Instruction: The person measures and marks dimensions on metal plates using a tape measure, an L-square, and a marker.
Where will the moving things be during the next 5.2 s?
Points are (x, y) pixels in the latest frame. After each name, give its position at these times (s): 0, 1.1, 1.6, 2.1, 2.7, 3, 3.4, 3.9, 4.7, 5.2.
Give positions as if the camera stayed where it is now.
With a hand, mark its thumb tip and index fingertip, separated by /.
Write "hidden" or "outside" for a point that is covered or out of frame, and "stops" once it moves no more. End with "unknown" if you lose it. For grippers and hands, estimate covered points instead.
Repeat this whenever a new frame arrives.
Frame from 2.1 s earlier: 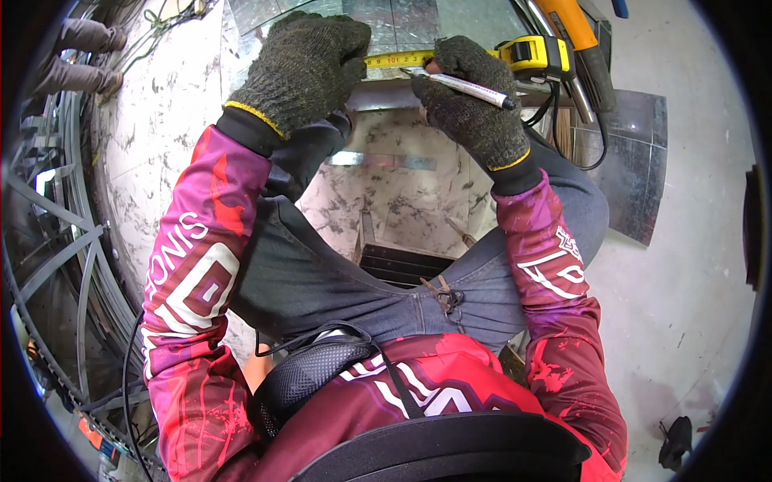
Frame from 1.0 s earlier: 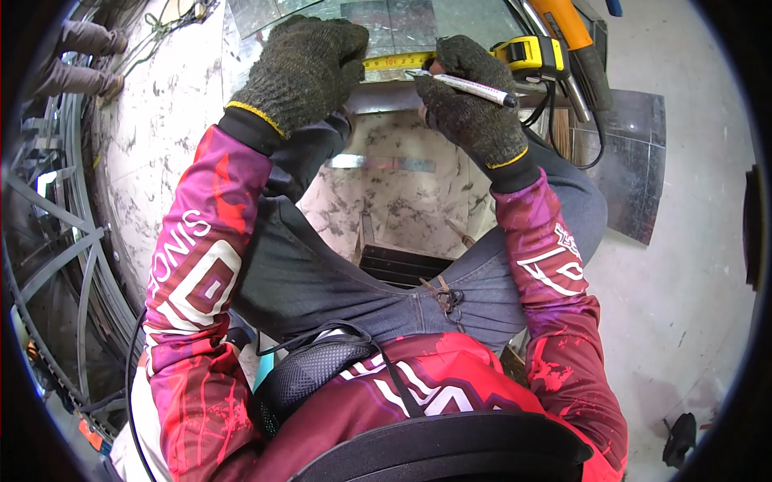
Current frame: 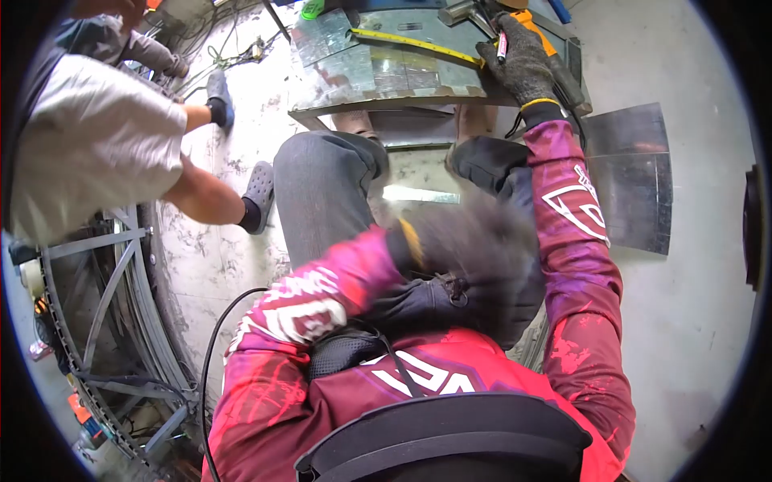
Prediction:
white marker pen with red label: (502, 46) (524, 68) (395, 176) (395, 175) (392, 185) (392, 180) (388, 185) (388, 185) (393, 175) (424, 149)
left hand: (501, 248)/(522, 238) (511, 329)/(521, 325) (419, 175)/(430, 163) (395, 125)/(370, 120) (438, 133)/(412, 126) (427, 135)/(400, 129) (407, 130)/(382, 124) (397, 130)/(374, 123) (397, 130)/(374, 123) (414, 129)/(418, 112)
right hand: (480, 47)/(497, 19) (501, 50)/(508, 34) (391, 182)/(371, 152) (389, 178)/(369, 160) (384, 187)/(365, 169) (384, 187)/(361, 164) (377, 183)/(362, 167) (379, 182)/(358, 167) (388, 185)/(368, 166) (418, 155)/(407, 130)

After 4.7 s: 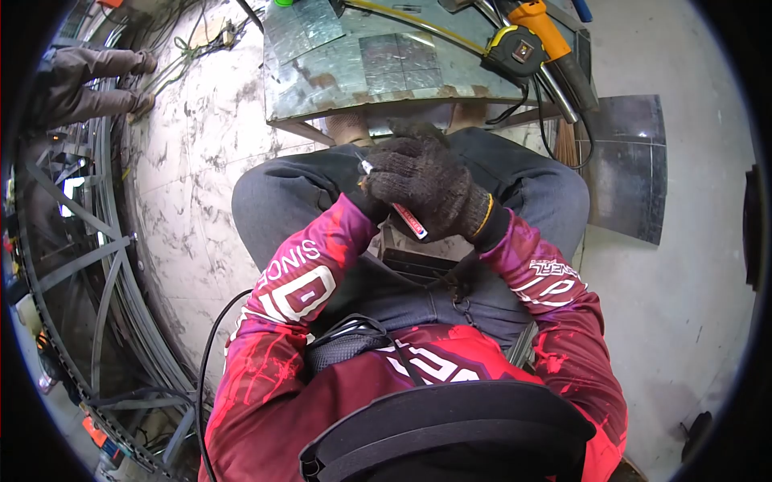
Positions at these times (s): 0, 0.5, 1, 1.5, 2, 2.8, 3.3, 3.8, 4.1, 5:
white marker pen with red label: (397, 205) (437, 189) (558, 143) (574, 135) (605, 152) (593, 171) (537, 309) (623, 70) (597, 43) (631, 287)
small metal plate with marked lines: (401, 63) (401, 63) (401, 63) (401, 63) (401, 63) (401, 63) (401, 63) (401, 63) (408, 67) (417, 78)
left hand: (395, 142)/(369, 135) (414, 139)/(417, 120) outside outside (313, 53)/(308, 45) outside (373, 12)/(372, 5) (347, 85)/(345, 50) (402, 87)/(411, 27) (402, 92)/(434, 49)
right hand: (391, 214)/(368, 198) (428, 193)/(418, 169) (534, 120)/(546, 109) (543, 108)/(557, 95) (576, 107)/(587, 105) (572, 148)/(587, 131) (527, 297)/(547, 282) (600, 61)/(618, 61) (570, 42)/(585, 46) (621, 272)/(632, 266)

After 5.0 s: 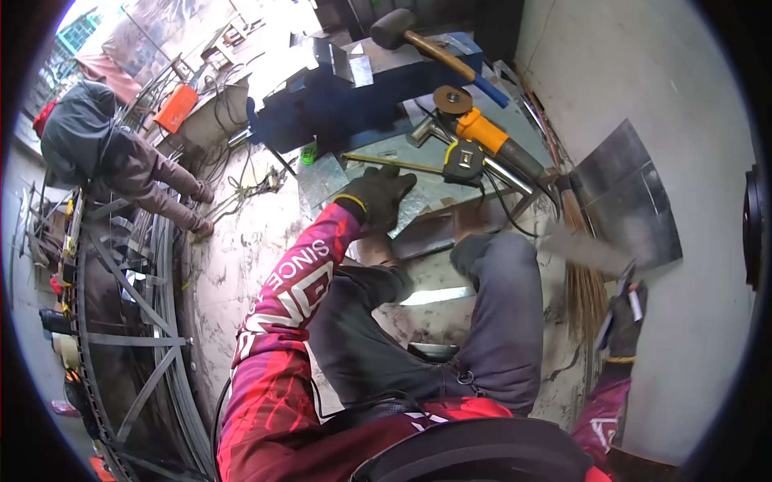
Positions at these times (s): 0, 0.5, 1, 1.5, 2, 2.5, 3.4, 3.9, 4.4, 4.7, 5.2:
white marker pen with red label: (635, 304) (584, 327) (599, 325) (596, 317) (585, 297) (584, 297) (583, 289) (575, 280) (575, 275) stops
small metal plate with marked lines: (404, 205) (395, 217) (477, 270) (503, 304) (509, 310) (510, 310) stops
steel L-square: (597, 253) (526, 298) (527, 313) (524, 315) (517, 304) stops
left hand: (392, 217)/(408, 182) (394, 220)/(383, 194) (456, 280)/(464, 270) (464, 327)/(480, 315) (481, 331)/(494, 311) (483, 328)/(490, 320) (478, 328)/(482, 324) (470, 331)/(481, 323) (486, 326)/(491, 324) stops
right hand: (617, 296)/(629, 286) (565, 328)/(580, 311) (573, 327)/(594, 303) (573, 320)/(588, 296) (563, 302)/(577, 274) (561, 301)/(576, 273) (557, 289)/(574, 264) (550, 280)/(564, 256) (549, 277)/(563, 252) stops

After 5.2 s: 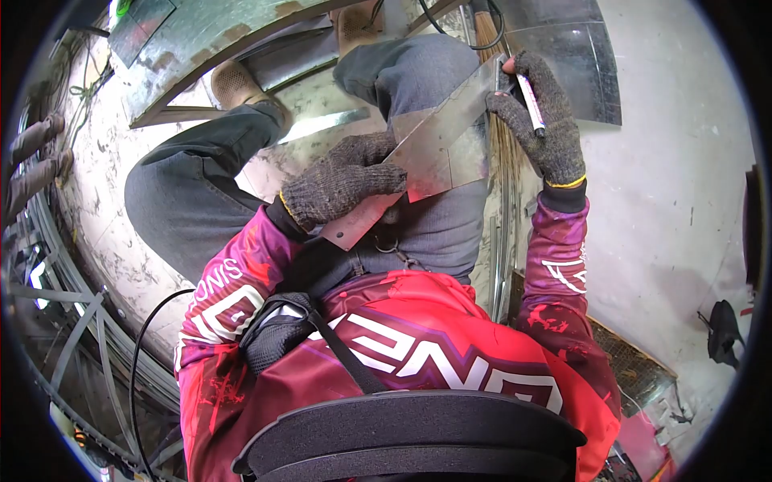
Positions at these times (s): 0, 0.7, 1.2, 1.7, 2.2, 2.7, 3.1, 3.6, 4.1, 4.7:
white marker pen with red label: (531, 101) (527, 99) (525, 98) (524, 97) (523, 95) (523, 96) (522, 94) (521, 93) (522, 93) (548, 93)

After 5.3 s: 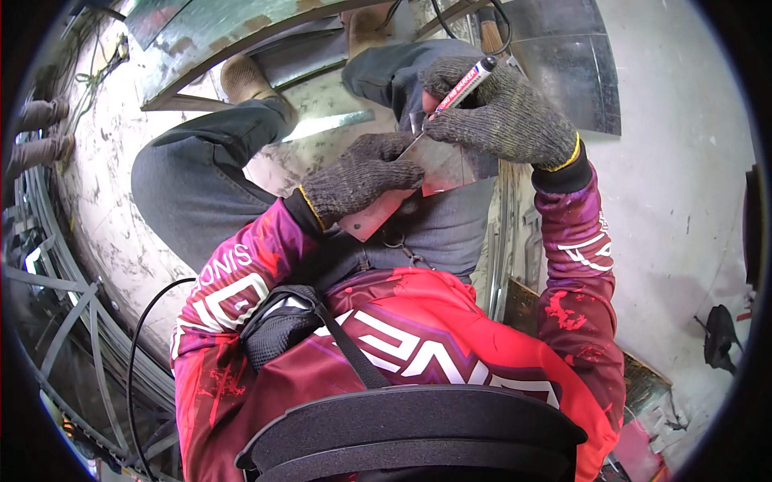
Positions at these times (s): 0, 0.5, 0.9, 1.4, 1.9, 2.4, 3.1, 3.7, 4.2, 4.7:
white marker pen with red label: (460, 90) (450, 88) (466, 70) (489, 55) (550, 100) (568, 178) (562, 181) (561, 153) stops
small metal plate with marked lines: (452, 154) (453, 156) (454, 150) (455, 147) (454, 148) (449, 145) (465, 178) (468, 181) (467, 173) (467, 174)
steel L-square: (434, 151) (435, 151) (443, 140) (449, 133) (448, 130) (467, 182) (468, 186) (462, 167) (458, 162) (456, 160)
left hand: (420, 175)/(423, 174) (417, 177)/(419, 176) (419, 177)/(424, 174) (421, 177)/(428, 170) (418, 177)/(425, 164) (404, 132)/(397, 141) (443, 170)/(429, 168) (425, 203)/(425, 182) (426, 188)/(427, 176) (423, 187)/(420, 178)
right hand: (432, 126)/(426, 93) (430, 129)/(424, 109) (442, 114)/(436, 83) (462, 95)/(452, 50) (528, 95)/(531, 79) (545, 174)/(546, 155) (541, 177)/(540, 164) (536, 151)/(535, 140) (535, 164)/(535, 142) (532, 162)/(533, 139)

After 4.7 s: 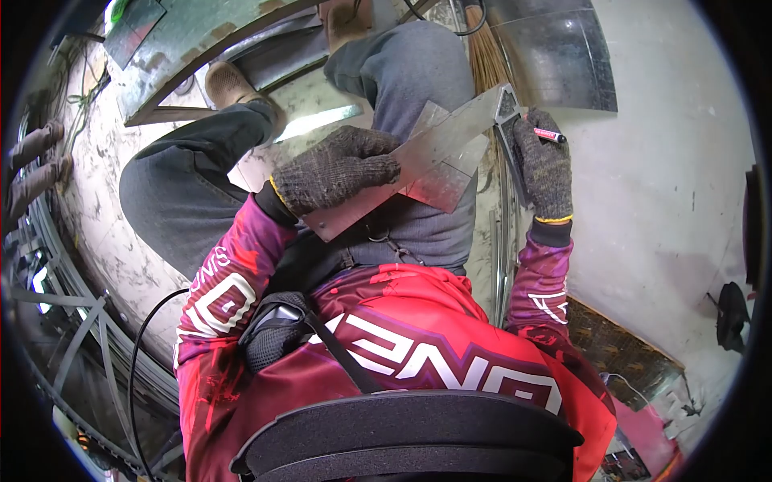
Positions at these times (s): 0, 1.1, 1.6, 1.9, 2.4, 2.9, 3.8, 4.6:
white marker pen with red label: (546, 135) (545, 137) (545, 136) (545, 136) (545, 138) (543, 136) (546, 138) (468, 99)
left hand: (393, 174)/(393, 165) (386, 171)/(386, 162) (379, 166)/(380, 162) (378, 167)/(380, 163) (369, 171)/(377, 164) (391, 167)/(384, 164) (380, 165)/(378, 168) (377, 171)/(373, 168)
right hand: (518, 140)/(517, 116) (519, 145)/(517, 120) (518, 140)/(514, 123) (518, 140)/(514, 121) (517, 140)/(513, 125) (516, 142)/(512, 124) (522, 125)/(521, 116) (439, 128)/(438, 108)

